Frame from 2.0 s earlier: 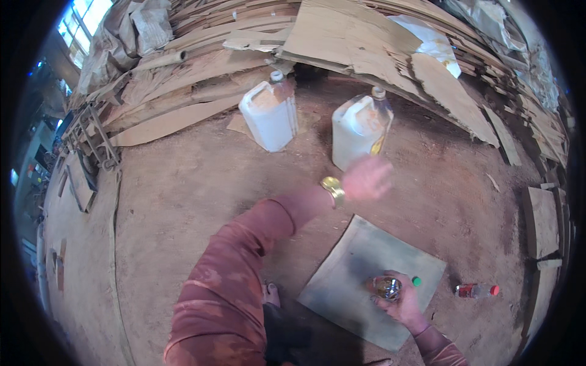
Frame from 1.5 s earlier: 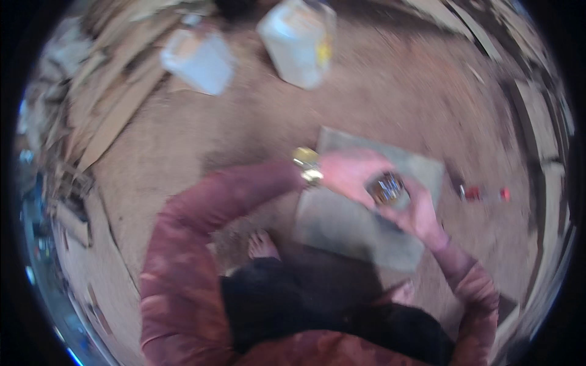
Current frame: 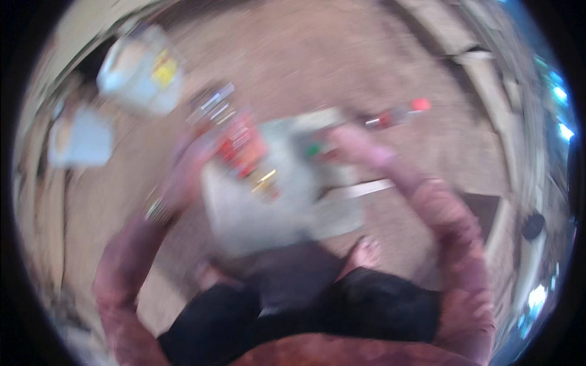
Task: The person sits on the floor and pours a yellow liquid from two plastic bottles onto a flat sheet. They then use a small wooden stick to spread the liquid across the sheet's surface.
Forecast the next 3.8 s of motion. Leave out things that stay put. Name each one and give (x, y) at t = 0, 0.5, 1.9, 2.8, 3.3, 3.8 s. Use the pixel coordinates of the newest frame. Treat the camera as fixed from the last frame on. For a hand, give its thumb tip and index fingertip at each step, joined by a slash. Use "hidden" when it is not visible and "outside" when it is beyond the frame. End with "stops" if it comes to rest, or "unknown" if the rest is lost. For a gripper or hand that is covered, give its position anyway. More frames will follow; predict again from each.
clear plastic bottle of yellow liquid with red label: (238, 142) (259, 177) (236, 161) (259, 167) stops
left hand: (215, 141)/(219, 126) (260, 201)/(255, 154) (237, 175)/(239, 151) (265, 190)/(261, 152) (270, 191)/(263, 151) (270, 189)/(260, 151)
right hand: (319, 159)/(315, 143) (307, 160)/(298, 143) (339, 150)/(340, 142) (353, 156)/(349, 141) stops

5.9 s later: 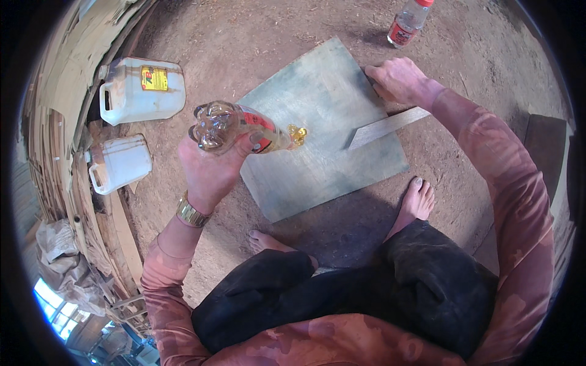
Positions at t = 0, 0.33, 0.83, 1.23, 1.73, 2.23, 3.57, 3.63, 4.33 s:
clear plastic bottle of yellow liquid with red label: (243, 131) (241, 126) (242, 125) (241, 125) (243, 125) (244, 123) (250, 116) (250, 115) (249, 103)
left hand: (253, 140)/(240, 120) (253, 134)/(237, 114) (258, 134)/(238, 114) (259, 134)/(242, 113) (263, 134)/(252, 117) (260, 132)/(247, 115) (261, 124)/(251, 87) (264, 123)/(255, 84) (265, 108)/(261, 87)
right hand: (380, 84)/(378, 75) (380, 82)/(379, 74) (380, 81)/(378, 74) (379, 82)/(377, 75) (381, 81)/(378, 75) (371, 86)/(370, 79) (408, 128)/(403, 114) (408, 129)/(403, 115) (354, 106)/(355, 101)

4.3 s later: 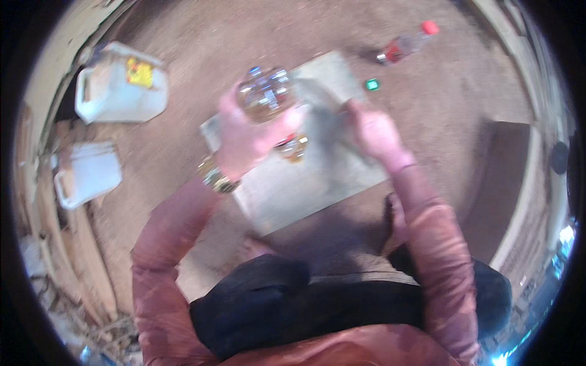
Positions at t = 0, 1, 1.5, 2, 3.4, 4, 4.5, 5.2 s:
clear plastic bottle of yellow liquid with red label: (273, 108) (283, 108) (277, 110) (283, 109) (278, 108) (285, 106) (279, 101) (274, 97)
flat pointed wooden stick: hidden (456, 195) (434, 247) (435, 253) (431, 255) stops
left hand: (293, 114)/(287, 93) (310, 114)/(294, 92) (298, 100)/(289, 83) (310, 95)/(292, 87) (307, 96)/(282, 85) (322, 95)/(293, 83) (297, 76)/(281, 73) (304, 81)/(284, 73)
right hand: (349, 119)/(349, 115) (470, 221)/(475, 208) (451, 256)/(459, 243) (453, 261)/(462, 248) (448, 263)/(456, 248) (446, 260)/(454, 247) stops

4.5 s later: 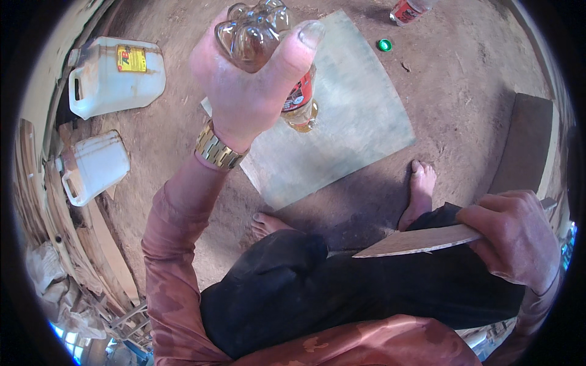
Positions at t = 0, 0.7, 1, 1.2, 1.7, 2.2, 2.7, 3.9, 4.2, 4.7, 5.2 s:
clear plastic bottle of yellow liquid with red label: (273, 62) (266, 58) (272, 61) (284, 71) (272, 73) (278, 82) (267, 78) (307, 75) (304, 82) (278, 91) (270, 87)
flat pointed wooden stick: (451, 235) (449, 233) (449, 232) (448, 230) (447, 222) (434, 172) (412, 165) (402, 165) stops
left hand: (291, 32)/(273, 31) (300, 37)/(275, 31) (301, 52)/(273, 27) (314, 71)/(284, 29) (299, 71)/(278, 34) (302, 70)/(265, 26) (288, 75)/(229, 14) (326, 81)/(302, 48) (327, 83)/(309, 58) (300, 88)/(283, 68) (286, 76)/(274, 72)
right hand: (468, 245)/(479, 229) (472, 245)/(475, 228) (468, 244)/(474, 232) (467, 238)/(462, 215) (463, 235)/(468, 214) (447, 186)/(443, 176) (421, 175)/(421, 167) (312, 109)/(306, 76) (294, 106)/(294, 74) (268, 125)/(278, 87) (258, 127)/(278, 107)

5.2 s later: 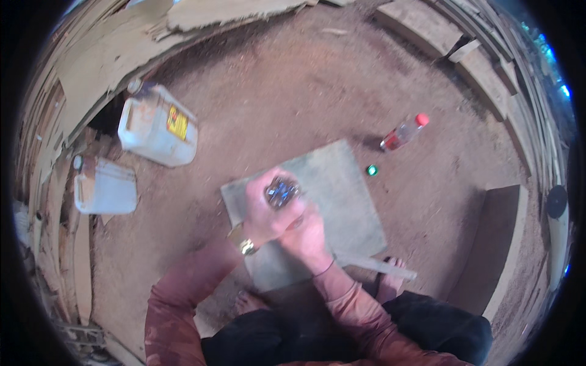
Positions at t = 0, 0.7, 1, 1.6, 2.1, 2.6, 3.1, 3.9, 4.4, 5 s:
clear plastic bottle of yellow liquid with red label: (285, 197) (280, 201) (294, 198) (307, 199) (316, 195) (315, 200) (322, 196) (356, 164) (363, 151) (346, 152)
left hand: (301, 196)/(291, 189) (242, 174)/(287, 178) (293, 214)/(297, 171) (309, 217)/(303, 190) (308, 217)/(300, 197) (307, 205)/(299, 193) (314, 212)/(303, 192) (318, 217)/(306, 202) (326, 216)/(312, 200) (332, 211)/(318, 195)
right hand: (267, 223)/(284, 211) (268, 222)/(280, 194) (276, 228)/(283, 200) (286, 227)/(284, 209) (291, 218)/(301, 189) (303, 211)/(310, 178) (306, 207)/(316, 172) (333, 195)/(348, 165) (330, 195)/(348, 169) (311, 197)/(336, 160)

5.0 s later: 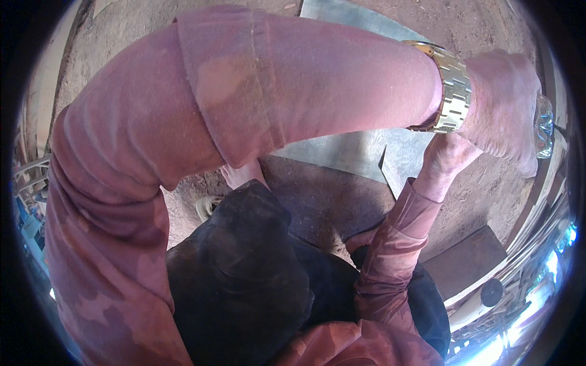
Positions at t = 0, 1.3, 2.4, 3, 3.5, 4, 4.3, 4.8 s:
clear plastic bottle of yellow liquid with red label: (540, 128) (480, 130) (476, 129) (476, 120) (475, 124) (476, 124) (471, 81) (420, 50)
left hand: (493, 156)/(490, 122) (491, 160)/(488, 120) (511, 146)/(508, 105) (493, 158)/(492, 111) (489, 160)/(490, 112) (489, 138)/(483, 86) (478, 119)/(461, 70) (450, 58)/(429, 14)
right hand: (451, 102)/(483, 93) (457, 109)/(476, 92) (450, 99)/(477, 91) (460, 103)/(479, 85) (464, 106)/(482, 90) (455, 103)/(475, 95) (418, 81)/(442, 70) (475, 113)/(477, 104)

